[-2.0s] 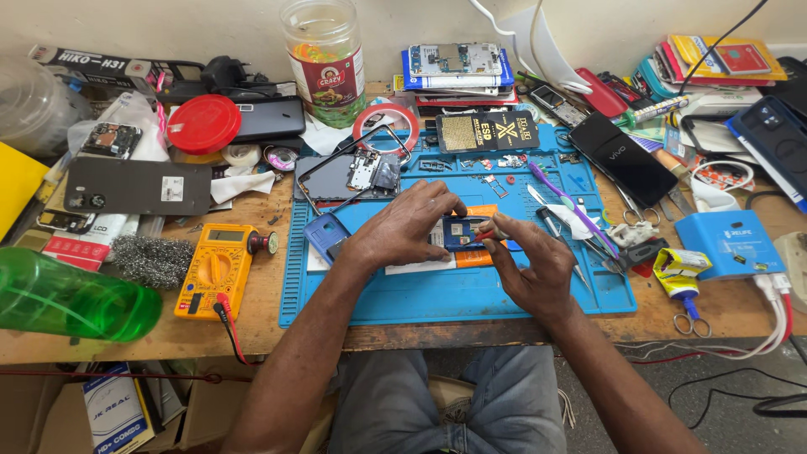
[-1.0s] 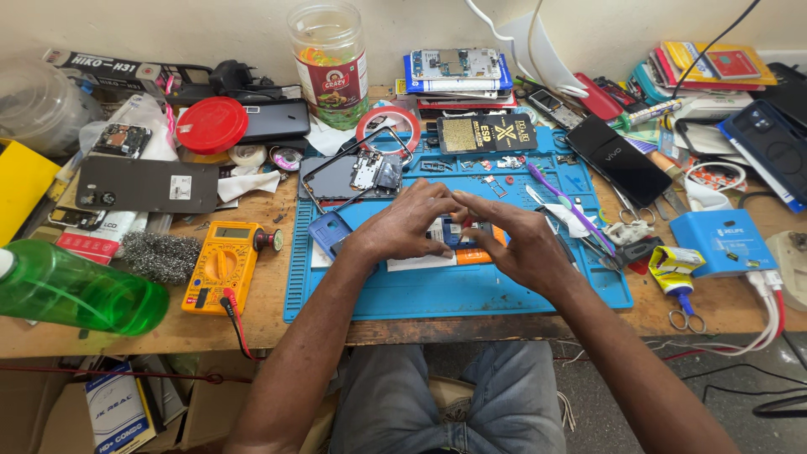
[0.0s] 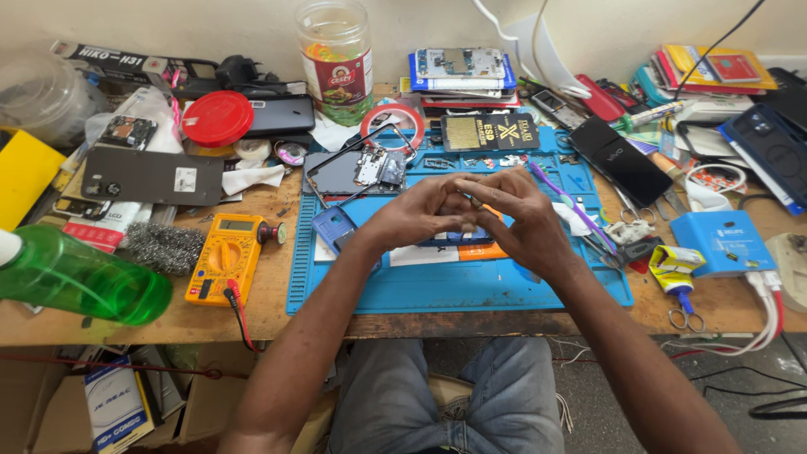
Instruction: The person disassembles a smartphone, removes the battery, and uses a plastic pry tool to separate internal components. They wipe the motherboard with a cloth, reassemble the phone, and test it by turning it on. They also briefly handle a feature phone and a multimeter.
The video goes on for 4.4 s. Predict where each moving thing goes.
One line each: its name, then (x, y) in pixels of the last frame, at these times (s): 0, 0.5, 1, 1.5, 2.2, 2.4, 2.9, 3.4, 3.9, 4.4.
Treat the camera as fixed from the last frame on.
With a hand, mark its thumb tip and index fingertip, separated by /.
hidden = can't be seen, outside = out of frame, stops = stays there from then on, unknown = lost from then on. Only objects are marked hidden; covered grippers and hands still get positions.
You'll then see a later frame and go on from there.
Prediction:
red precision screwdriver: (472, 206) (476, 206) (479, 208) (483, 207) (481, 206) (488, 199) (497, 195) (504, 190) (498, 193) (495, 189)
blue phone back cover with battery: (335, 230) (335, 230) (335, 230) (335, 230) (335, 230) (335, 230) (335, 230) (335, 230) (335, 230) (354, 240)
left hand: (473, 223)/(488, 187) (470, 228)/(486, 167) (479, 228)/(488, 169) (475, 235)/(489, 181) (459, 240)/(464, 206) (443, 245)/(452, 212) (451, 227)/(443, 218) (433, 220)/(433, 213) (356, 202)/(363, 183) (364, 270)/(339, 226)
right hand: (474, 215)/(461, 178) (474, 219)/(466, 182) (473, 223)/(474, 188) (470, 225)/(473, 185) (474, 221)/(488, 166) (480, 215)/(500, 164) (484, 211)/(510, 166) (491, 205)/(522, 167) (486, 203)/(510, 171) (485, 198)/(508, 167)

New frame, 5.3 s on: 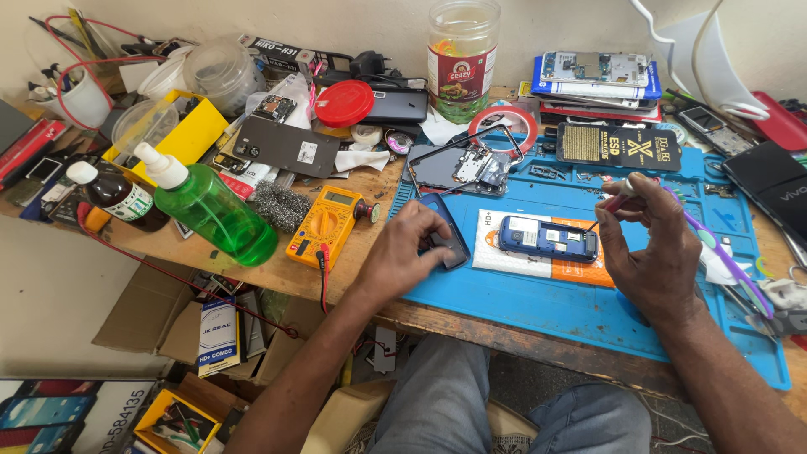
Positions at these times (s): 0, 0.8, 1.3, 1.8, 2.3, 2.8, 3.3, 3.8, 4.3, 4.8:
red precision screwdriver: (613, 204) (608, 204) (609, 203) (631, 199) (656, 196) (675, 214) (650, 279) (685, 285) (685, 285) hidden
blue phone back cover with battery: (444, 233) (442, 235) (446, 271) (427, 270) (427, 270) (447, 279) (459, 286) (439, 267) stops
black Vivo smartphone: (774, 189) (774, 189) (774, 189) (774, 189) (774, 189) (774, 189) (774, 189) (788, 185) (766, 166) (695, 201)
left hand: (450, 257)/(442, 235) (425, 222)/(429, 206) (432, 289)/(438, 253) (403, 227)/(415, 216) (419, 220)/(416, 217) (429, 258)/(425, 252) (446, 277)/(468, 269) (516, 319)/(543, 288) (652, 186)/(707, 172) (631, 186)/(709, 204)
right hand: (598, 212)/(635, 175) (595, 212)/(629, 173) (593, 213)/(627, 172) (587, 222)/(605, 177) (594, 209)/(620, 169) (656, 219)/(684, 177) (627, 281)/(629, 249) (777, 242)/outside (702, 226)/outside (618, 293)/(662, 233)

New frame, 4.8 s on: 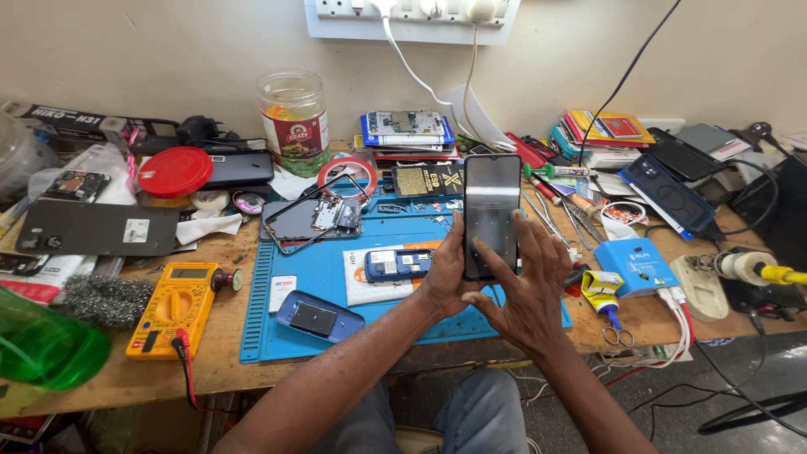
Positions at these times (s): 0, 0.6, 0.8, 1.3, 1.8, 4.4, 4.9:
black Vivo smartphone: (492, 217) (490, 216) (490, 218) (486, 215) (483, 217) (486, 206) (484, 233)
left hand: (453, 213)/(501, 217) (450, 211)/(505, 213) (452, 215)/(501, 217) (448, 210)/(508, 211) (455, 219)/(504, 226) (459, 214)/(482, 212) (484, 216)/(478, 215)
right hand: (464, 296)/(479, 244) (486, 283)/(512, 230) (472, 287)/(488, 236) (485, 293)/(496, 248) (476, 290)/(493, 245) (510, 256)/(528, 229) (502, 271)/(509, 258)

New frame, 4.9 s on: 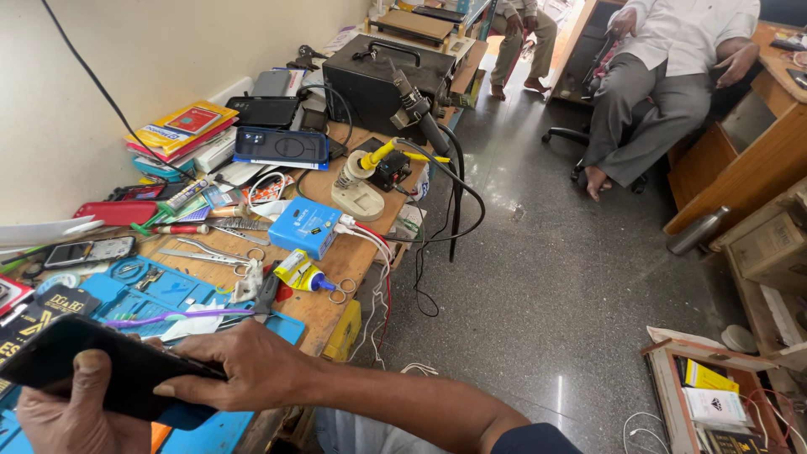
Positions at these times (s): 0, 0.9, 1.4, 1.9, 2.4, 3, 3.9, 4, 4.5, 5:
black Vivo smartphone: (116, 372) (154, 390) (153, 387) (154, 387) (148, 383) (139, 350) (133, 364) (133, 360) (138, 356) (140, 355)
left hand: (98, 353)/(95, 353) (110, 359)/(101, 341) (107, 364)/(106, 343) (107, 365)/(104, 342) (102, 360)/(97, 340) (21, 377)/(127, 304) (27, 369)/(149, 307) (27, 373)/(144, 305) (22, 379)/(133, 306) (21, 381)/(130, 310)
right hand: (171, 398)/(175, 365) (197, 353)/(193, 351) (199, 357)/(191, 351) (199, 359)/(191, 353) (199, 349)/(191, 346) (209, 349)/(191, 350) (194, 348)/(186, 287) (206, 347)/(195, 285) (219, 356)/(206, 324) (222, 362)/(209, 321)

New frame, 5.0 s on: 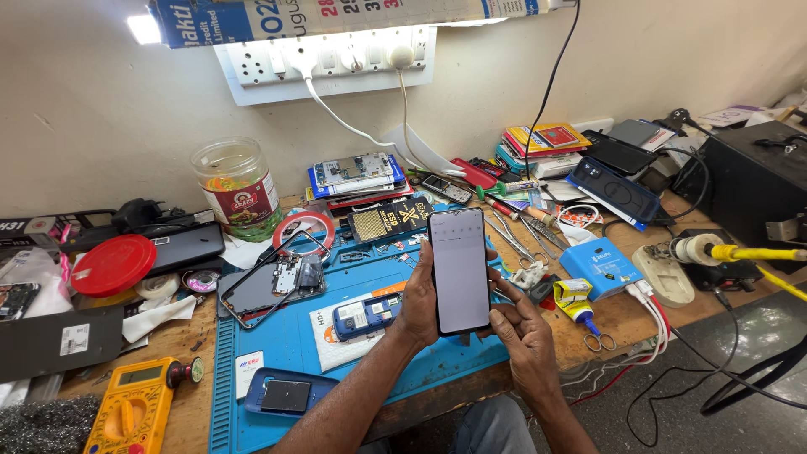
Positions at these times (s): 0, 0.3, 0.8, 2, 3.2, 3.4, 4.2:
black Vivo smartphone: (460, 271) (457, 270) (463, 276) (459, 285) (474, 285) (465, 268) (463, 290)
left hand: (421, 241)/(480, 242) (419, 244)/(476, 242) (425, 249)/(483, 250) (454, 242)/(458, 247) (470, 249)/(467, 238) (417, 251)/(432, 217) (417, 242)/(484, 245)
right hand: (492, 315)/(496, 282) (481, 323)/(496, 279) (489, 318)/(499, 275) (472, 331)/(498, 274) (486, 319)/(493, 293) (479, 302)/(485, 274) (460, 255)/(484, 194)

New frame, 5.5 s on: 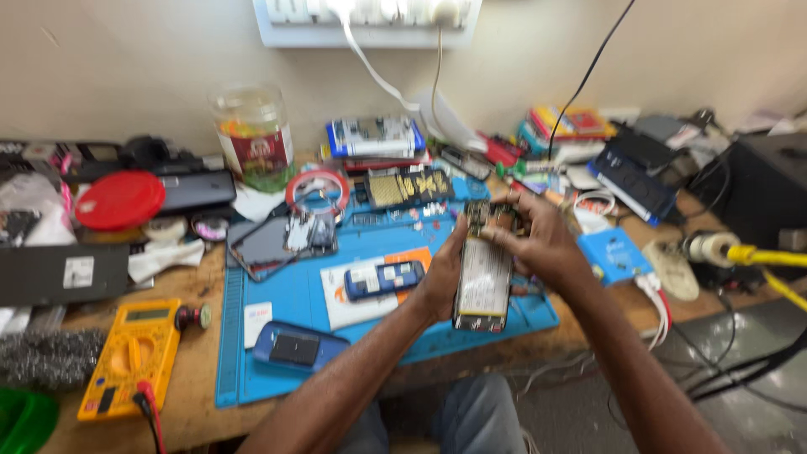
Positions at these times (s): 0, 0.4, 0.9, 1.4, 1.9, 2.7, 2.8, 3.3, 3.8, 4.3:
black Vivo smartphone: (487, 267) (460, 241) (449, 238) (453, 239) (453, 240) (391, 202) (395, 203) stops
purple toothbrush: (520, 255) (520, 255) hidden hidden hidden (498, 246) (491, 238) (504, 209) (468, 221) (480, 208)
left hand: (458, 215)/(513, 222) (419, 198)/(490, 209) (410, 210)/(471, 216) (412, 217)/(461, 219) (412, 214)/(461, 216) (347, 198)/(378, 173) (351, 199)/(386, 177) (358, 197)/(395, 176) (361, 198)/(393, 179) (361, 196)/(401, 179)
right hand: (484, 235)/(490, 203) (494, 258)/(518, 214) (477, 275)/(482, 256) (476, 271)/(483, 252) (473, 273)/(480, 253) (537, 262)/(534, 254) (518, 259)/(518, 249) (518, 224)/(510, 210) (474, 230)/(469, 213) (486, 221)/(479, 207)

